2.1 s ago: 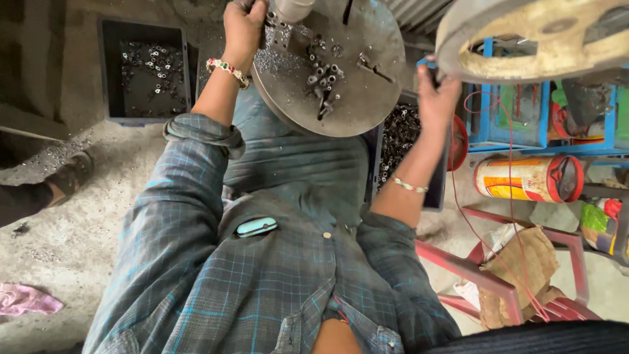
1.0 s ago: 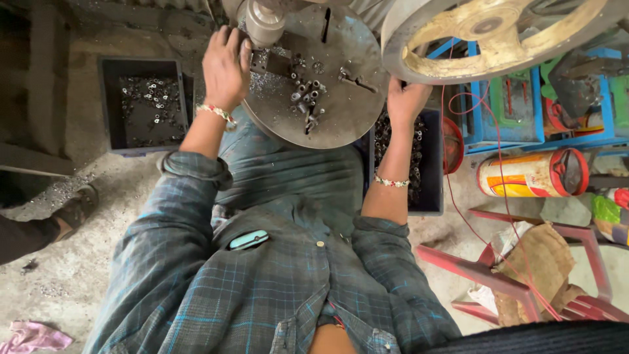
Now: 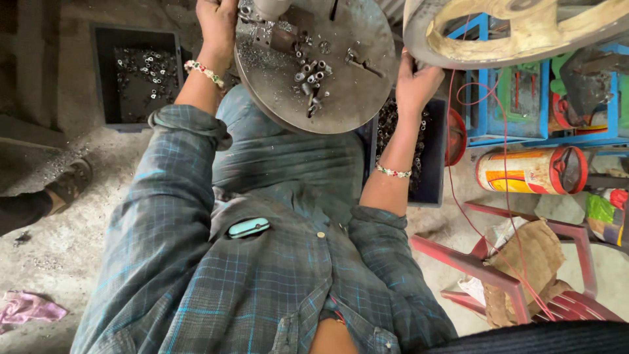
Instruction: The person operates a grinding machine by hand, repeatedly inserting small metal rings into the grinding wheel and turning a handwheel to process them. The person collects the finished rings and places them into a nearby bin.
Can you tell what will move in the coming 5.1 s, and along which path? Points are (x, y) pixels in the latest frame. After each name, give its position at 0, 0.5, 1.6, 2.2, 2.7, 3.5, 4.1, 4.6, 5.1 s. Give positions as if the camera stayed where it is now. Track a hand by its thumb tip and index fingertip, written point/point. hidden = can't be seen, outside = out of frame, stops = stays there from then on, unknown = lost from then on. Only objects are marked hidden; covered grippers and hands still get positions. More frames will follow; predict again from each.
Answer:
metal feed lever: (417, 66) (435, 54) (425, 67) (425, 55) (427, 58) (441, 62) (461, 50) (472, 22) outside
small metal ring piece: (212, 78) (187, 123) hidden hidden hidden hidden hidden hidden hidden
small metal ring piece: hidden hidden hidden (310, 65) (303, 58) (261, 29) (267, 35) (279, 57) (279, 53)
right hand: (406, 49)/(417, 46) (413, 48)/(423, 45) (413, 54)/(440, 50) (404, 45)/(426, 40) (407, 47)/(426, 41) (419, 56)/(433, 50) (426, 63)/(438, 57) outside outside

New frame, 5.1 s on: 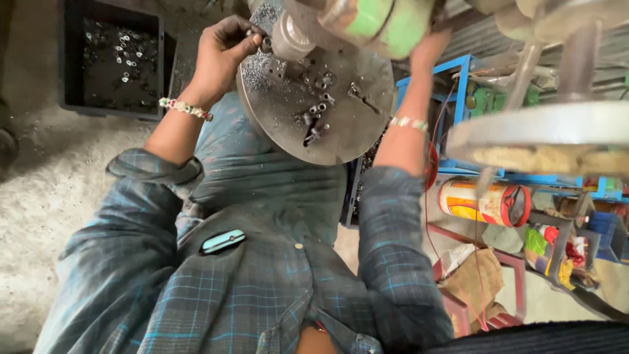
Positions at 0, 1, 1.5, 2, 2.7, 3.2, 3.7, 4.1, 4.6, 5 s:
metal feed lever: (454, 22) (416, 95) (426, 14) (435, 32) (430, 83) (423, 89) (417, 95) (411, 101) (458, 68) (467, 64)
small metal ring piece: (263, 41) (257, 27) (256, 16) (254, 19) (117, 52) hidden hidden hidden hidden hidden
small metal ring piece: hidden hidden hidden hidden hidden hidden (293, 108) (294, 115) (256, 32) (268, 30)
left hand: (260, 38)/(260, 37) (257, 8)/(248, 14) (260, 4)/(266, 15) outside/(239, 3) (120, 36)/(98, 39) (225, 100)/(225, 98) (304, 137)/(305, 123) (287, 117)/(286, 106) (251, 34)/(248, 24) (259, 23)/(262, 19)
right hand: outside (411, 91)/(409, 90) outside/(414, 0) (404, 40)/(404, 38) (401, 80)/(434, 72) unknown

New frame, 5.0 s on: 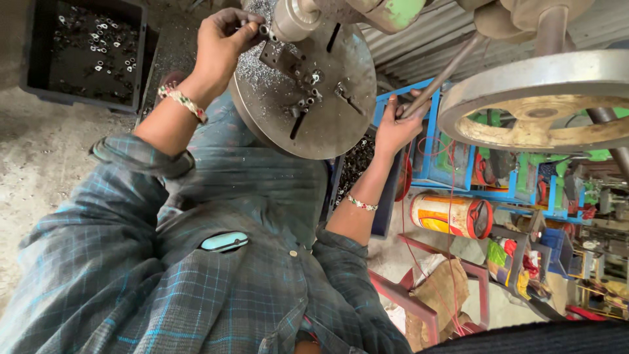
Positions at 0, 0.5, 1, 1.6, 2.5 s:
metal feed lever: (438, 81) (453, 55) (447, 69) (441, 86) (413, 102)
small metal ring piece: (261, 30) (268, 39) (267, 39) (257, 37) (241, 36)
left hand: (254, 23)/(256, 20) (262, 30)/(268, 29) (260, 34)/(265, 33) (248, 28)/(245, 26) (238, 8)/(232, 8)
right hand: (394, 96)/(417, 92) (417, 46)/(431, 41) outside (403, 103)/(403, 99) (400, 93)/(398, 92)

